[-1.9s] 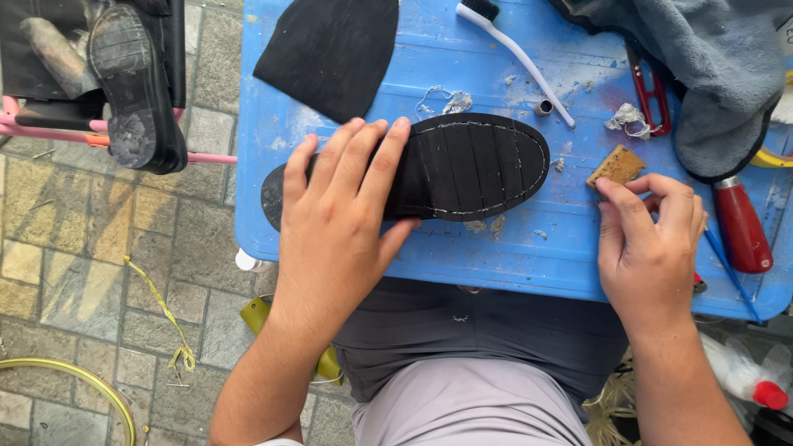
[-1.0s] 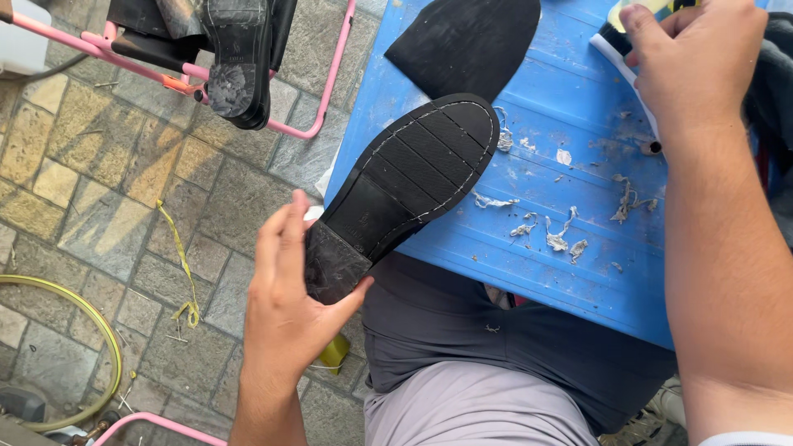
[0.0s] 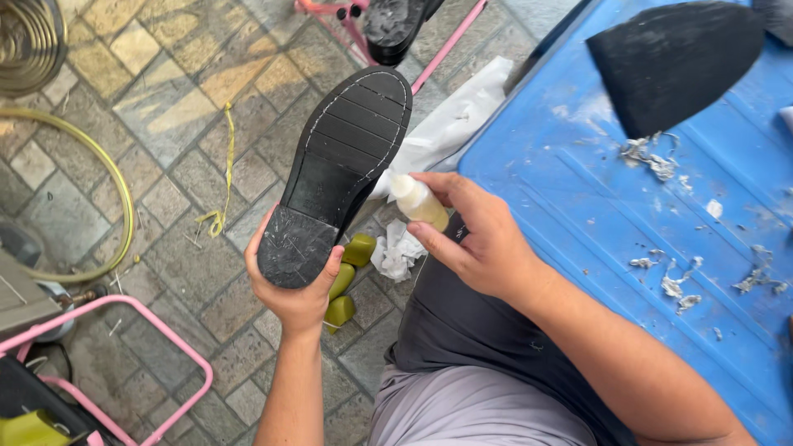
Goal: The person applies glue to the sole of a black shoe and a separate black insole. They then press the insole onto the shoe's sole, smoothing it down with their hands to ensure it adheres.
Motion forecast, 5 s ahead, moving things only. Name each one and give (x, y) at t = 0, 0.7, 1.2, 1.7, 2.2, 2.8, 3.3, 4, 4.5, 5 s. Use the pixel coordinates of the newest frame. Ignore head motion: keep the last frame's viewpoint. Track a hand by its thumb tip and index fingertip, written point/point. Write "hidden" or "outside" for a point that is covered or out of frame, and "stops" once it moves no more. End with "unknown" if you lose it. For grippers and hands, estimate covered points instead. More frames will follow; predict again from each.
black loafer with white-stitched sole: (335, 173) (337, 180) (342, 180) (340, 179) (336, 182) (327, 187) (328, 188) (328, 200) (328, 202) (334, 194)
small glue bottle with nozzle: (421, 204) (430, 213) (432, 213) (437, 212) (453, 200) (475, 180) (479, 178) (479, 154) (478, 154) (481, 145)
left hand: (341, 250)/(270, 217) (338, 254)/(270, 217) (342, 254)/(278, 216) (330, 253)/(266, 217) (319, 258)/(261, 219) (306, 263)/(249, 217) (306, 264)/(250, 216) (303, 273)/(250, 220) (304, 275)/(248, 224) (315, 266)/(256, 217)
right hand: (412, 231)/(416, 178) (421, 231)/(435, 194) (425, 230)/(437, 194) (431, 229)/(443, 189) (446, 216)/(461, 178) (466, 194)/(481, 158) (472, 191)/(486, 158) (467, 169)/(481, 138) (466, 167)/(482, 139) (468, 158)/(489, 135)

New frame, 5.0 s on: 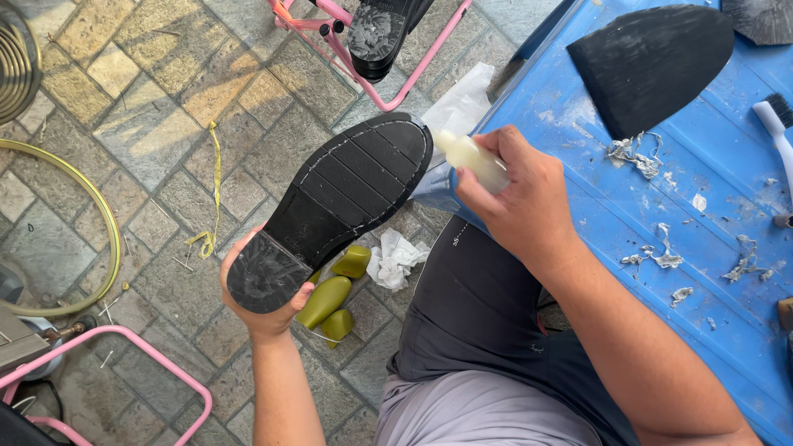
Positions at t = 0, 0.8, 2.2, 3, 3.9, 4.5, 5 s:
black loafer with white-stitched sole: (328, 211) (339, 205) (341, 200) (339, 199) (330, 194) (320, 188) (308, 185)
small glue bottle with nozzle: (472, 159) (427, 150) (366, 184) (364, 185) (391, 206) (390, 191) (392, 163)
left hand: (312, 284)/(251, 237) (340, 278)/(273, 240) (348, 264)/(285, 229) (348, 263)/(285, 230) (338, 262)/(272, 230) (327, 257)/(262, 233) (314, 258)/(251, 236)
right hand: (461, 171)/(479, 149) (421, 165)/(439, 141) (366, 204)/(373, 168) (363, 206)/(370, 171) (393, 226)/(395, 192) (392, 212)/(399, 181) (391, 182)/(401, 154)

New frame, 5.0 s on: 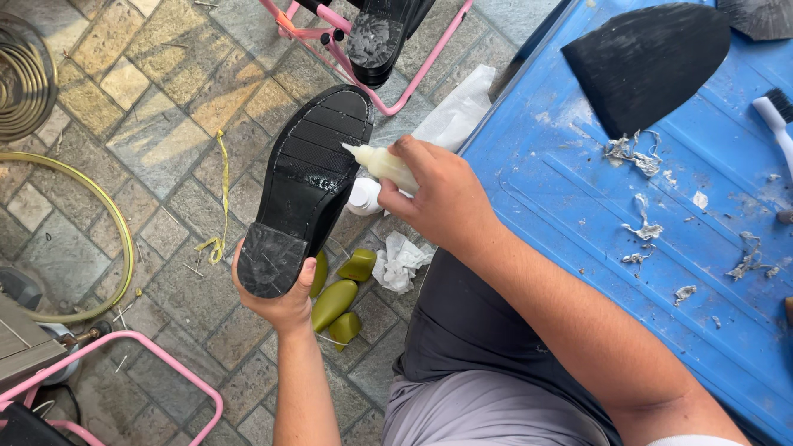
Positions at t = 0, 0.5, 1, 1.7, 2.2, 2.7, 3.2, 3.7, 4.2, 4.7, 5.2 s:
small glue bottle with nozzle: (385, 165) (387, 121) (370, 118) (326, 175) (363, 121) (365, 137) (330, 181) (353, 181) (353, 155) (358, 157) (364, 137)
right hand: (384, 184)/(394, 156) (383, 136)/(396, 111) (364, 130)/(378, 108) (331, 194)/(336, 162) (362, 138)/(375, 114) (367, 158)/(377, 130) (334, 200)/(339, 170) (355, 201)/(364, 172) (354, 177)/(367, 148) (356, 174)/(366, 146) (368, 160)/(376, 124)

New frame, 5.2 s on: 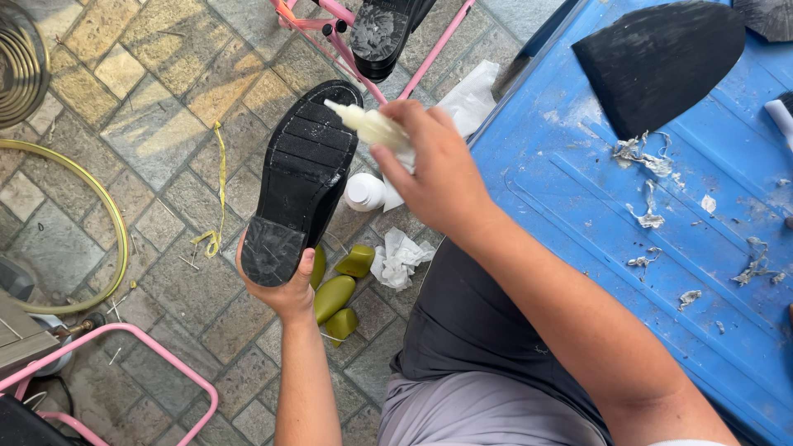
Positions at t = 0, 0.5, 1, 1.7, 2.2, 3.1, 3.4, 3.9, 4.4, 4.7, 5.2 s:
black loafer with white-stitched sole: (301, 182) (280, 153) (299, 124) (307, 105) (318, 143) (318, 146) (318, 147) (302, 146) (322, 143) stops
black loafer with worn sole: (383, 33) (383, 33) (383, 33) (383, 33) (383, 33) (383, 33) (383, 33) (383, 33) (383, 33) (383, 33) outside
small glue bottle with nozzle: (373, 126) (556, 210) (575, 226) (585, 215) (586, 215) (586, 218) (591, 219) (591, 216) (787, 206) outside outside
left hand: (310, 250)/(250, 233) (290, 217)/(240, 208) (308, 167)/(267, 164) (313, 160)/(278, 149) (327, 182)/(289, 177) (322, 185)/(288, 188) (315, 184)/(280, 195) (316, 192)/(280, 195) (288, 153)/(272, 161) (356, 5)/outside (415, 29)/outside
right hand: (376, 150)/(385, 113) (540, 232)/(566, 198) (558, 249)/(578, 205) (564, 242)/(586, 200) (563, 244)/(586, 200) (563, 245)/(587, 205) (565, 248)/(590, 205) (562, 244)/(591, 202) (727, 224)/(788, 198) outside outside

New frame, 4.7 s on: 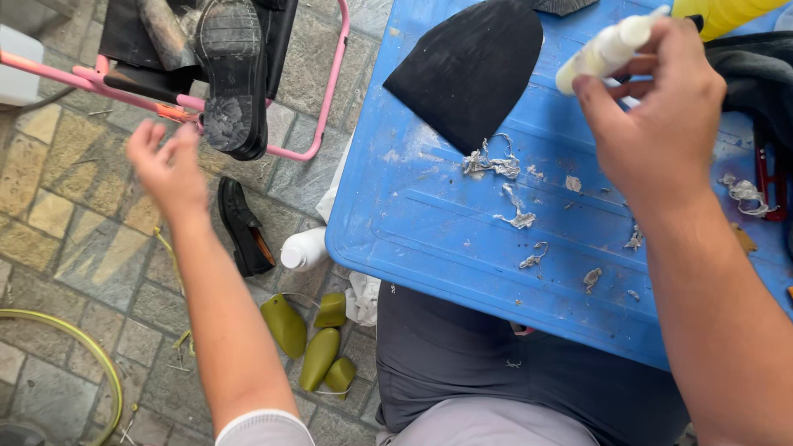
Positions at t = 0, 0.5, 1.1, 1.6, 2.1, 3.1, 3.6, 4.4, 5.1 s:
black loafer with worn sole: (233, 74) (230, 70) (352, 219) (546, 260) (533, 265) (535, 273) stops
small glue bottle with nozzle: (607, 52) (609, 35) (609, 35) (609, 35) (609, 35) (569, 53) (553, 51) (253, 162) (239, 168)
flat black half-sole piece: (467, 72) (467, 72) (467, 72) (467, 72) (473, 71) (263, 199) (237, 188) (200, 204) (150, 233)
left hand: (186, 129)/(148, 120) (257, 119)/(205, 100) (369, 335)/(295, 273) (570, 411)/(524, 304) (487, 114)/(439, 31) (231, 223)/(246, 190) (197, 221)/(220, 171) (147, 224)/(185, 155) (130, 264)/(138, 187)
right hand: (586, 81)/(622, 49) (595, 81)/(667, 39) (480, 349)/(471, 220) (594, 276)/(590, 231) (585, 285)/(590, 235) (547, 93)/(595, 11) (535, 69)/(553, 26) (251, 175)/(249, 154) (255, 190)/(246, 141)

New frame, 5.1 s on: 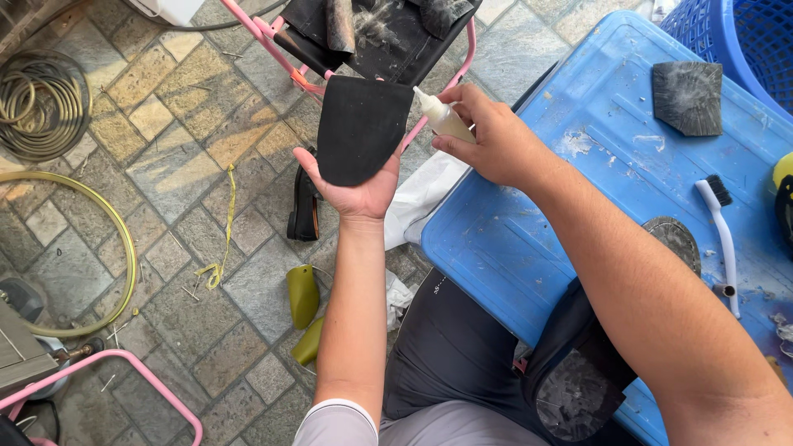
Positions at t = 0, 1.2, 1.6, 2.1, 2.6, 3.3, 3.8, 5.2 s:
small glue bottle with nozzle: (444, 118) (480, 71) (495, 62) (512, 62) (549, 30) (672, 111) (653, 137) (413, 72)
flat black half-sole piece: (362, 128) (397, 110) (406, 57) (424, 52) (424, 52) (424, 52) (413, 55) (409, 47)
curled worn sole piece: (339, 24) (339, 24) (339, 24) (339, 25) (367, 1) (696, 193) stops
left hand: (289, 148)/(342, 93) (346, 124)/(373, 104) (370, 59)/(377, 63) (357, 63)/(355, 56) (353, 38)/(345, 37) (560, 201)/(552, 184) (398, 97)/(380, 69) (412, 86)/(406, 68)
right hand: (433, 142)/(447, 103) (468, 90)/(483, 63) (488, 78)/(499, 51) (497, 87)/(507, 60) (524, 58)/(535, 33) (624, 142)/(647, 99) (608, 172)/(623, 138) (611, 293)/(619, 254)

